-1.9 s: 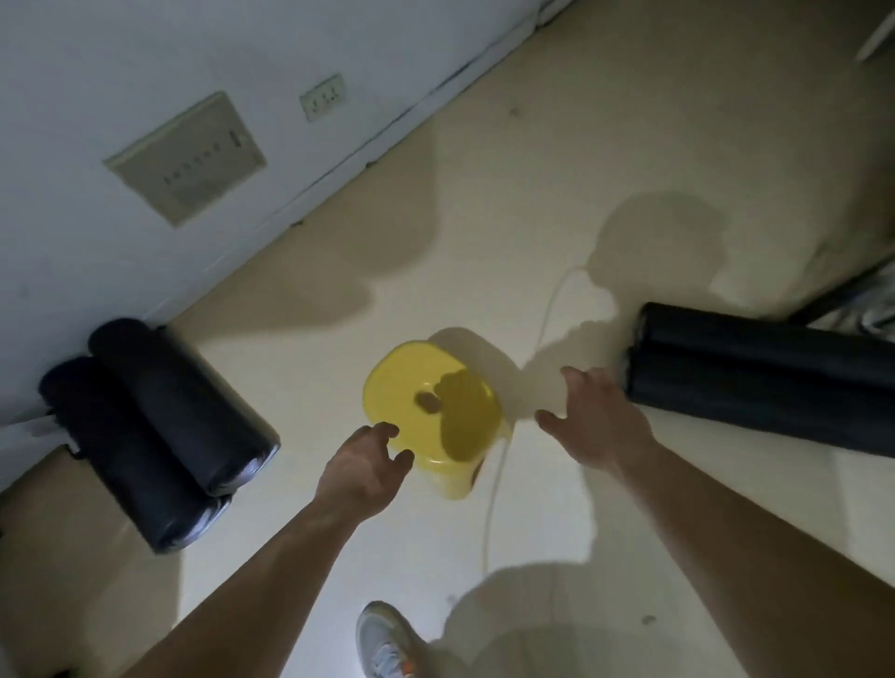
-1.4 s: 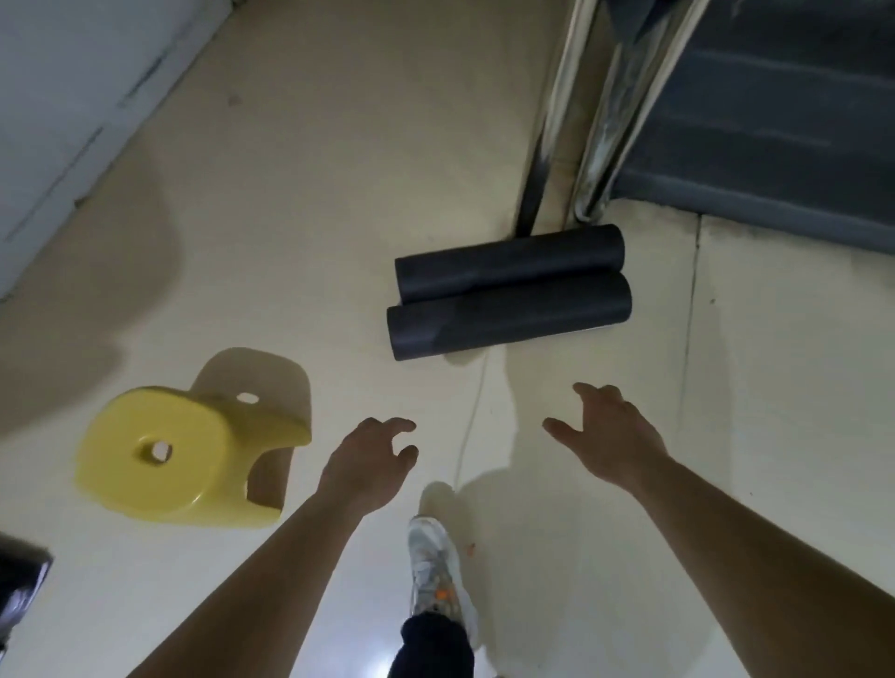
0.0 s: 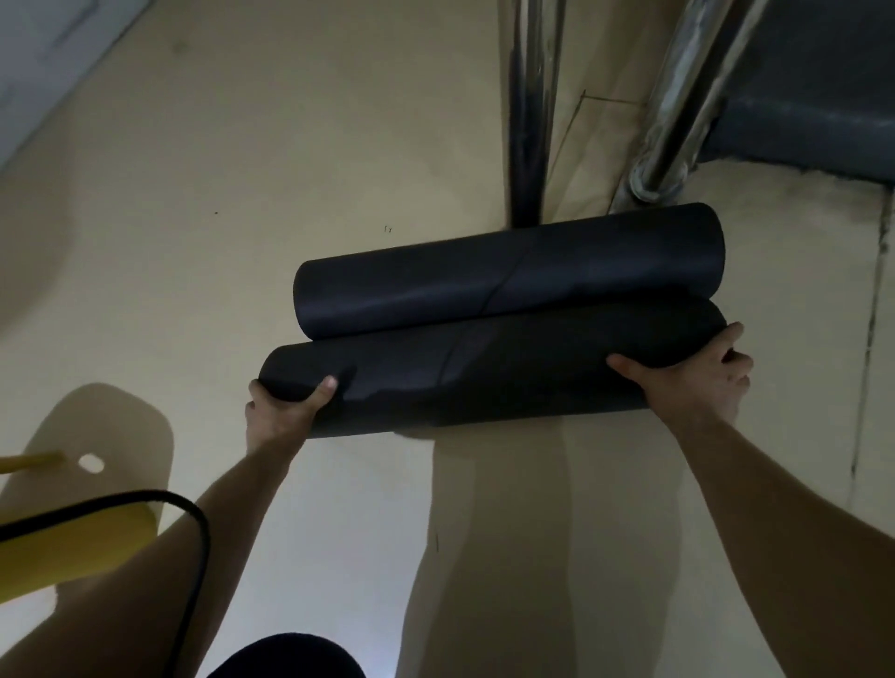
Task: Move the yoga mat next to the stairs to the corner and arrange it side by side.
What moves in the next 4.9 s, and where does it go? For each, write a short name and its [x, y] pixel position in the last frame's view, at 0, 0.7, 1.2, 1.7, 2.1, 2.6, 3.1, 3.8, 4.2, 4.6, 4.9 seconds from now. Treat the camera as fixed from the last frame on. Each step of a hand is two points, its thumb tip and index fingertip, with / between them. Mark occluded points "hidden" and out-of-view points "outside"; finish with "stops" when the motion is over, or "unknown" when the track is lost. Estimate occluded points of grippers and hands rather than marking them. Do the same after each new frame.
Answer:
rolled black yoga mat: [492, 368] [495, 369] [488, 370] [486, 423] [446, 504] outside hidden outside outside outside outside
left hand: [332, 384]/[276, 390] [365, 387]/[390, 331] [426, 399]/[406, 330] [450, 417]/[419, 374] [395, 519]/[389, 483] outside unknown
right hand: [610, 360]/[735, 322] [517, 397]/[544, 442] [494, 354]/[519, 382] [477, 403]/[519, 423] [418, 485]/[504, 478] outside unknown

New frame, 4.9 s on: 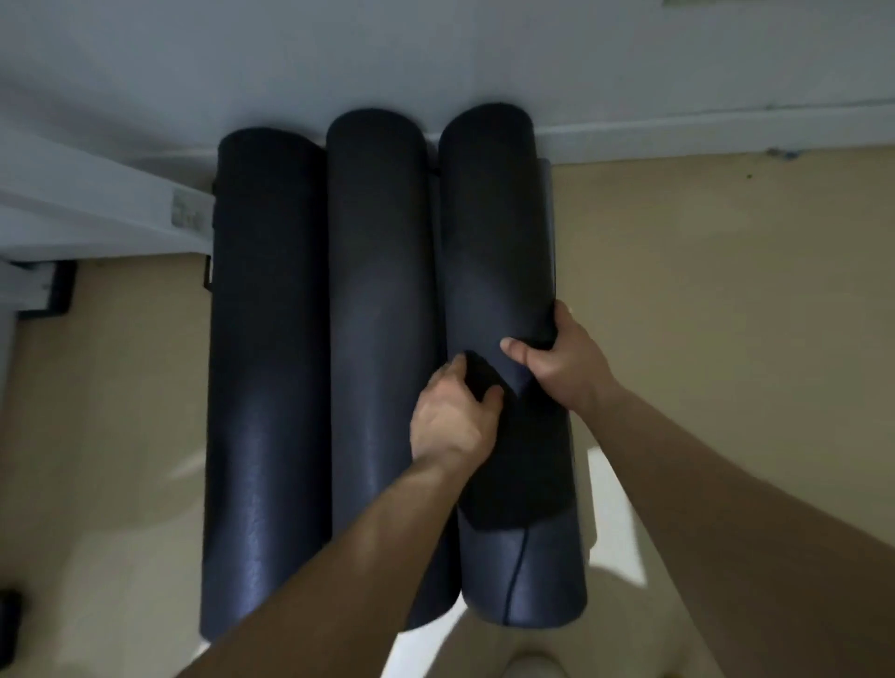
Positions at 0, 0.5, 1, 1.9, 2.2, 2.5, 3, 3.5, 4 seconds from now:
left hand: [498, 386]/[459, 344] outside/[412, 656] unknown
right hand: [496, 339]/[535, 312] outside unknown

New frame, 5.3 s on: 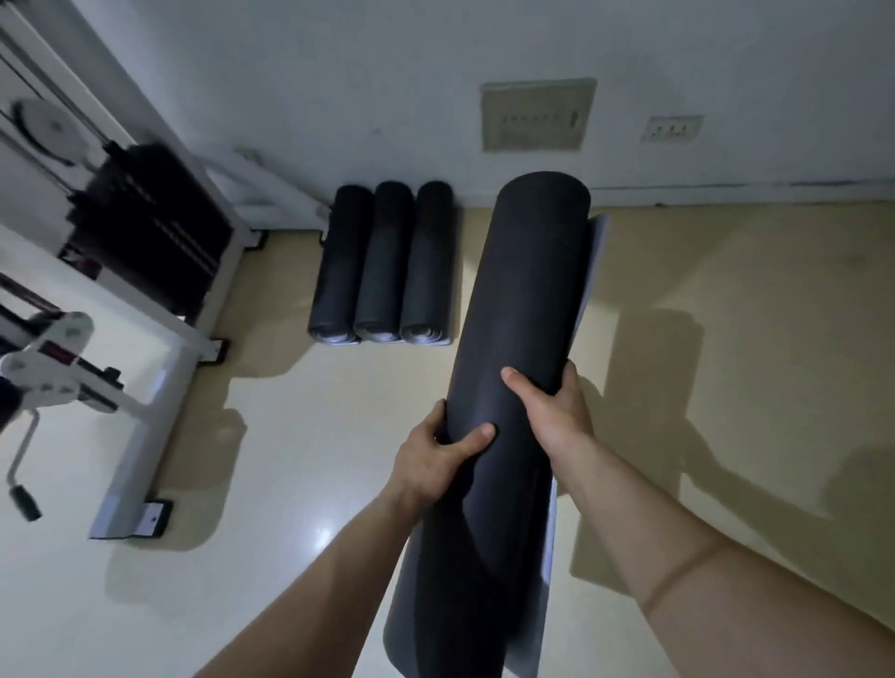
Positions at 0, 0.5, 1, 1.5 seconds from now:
rolled black yoga mat: [501, 419] [491, 219] [478, 233] [477, 258]
left hand: [496, 431]/[475, 407] [488, 226]/[459, 214] [479, 243]/[460, 243] [475, 265]/[455, 258]
right hand: [498, 368]/[540, 355] [482, 202]/[505, 188] [472, 227]/[489, 216] [473, 249]/[486, 250]

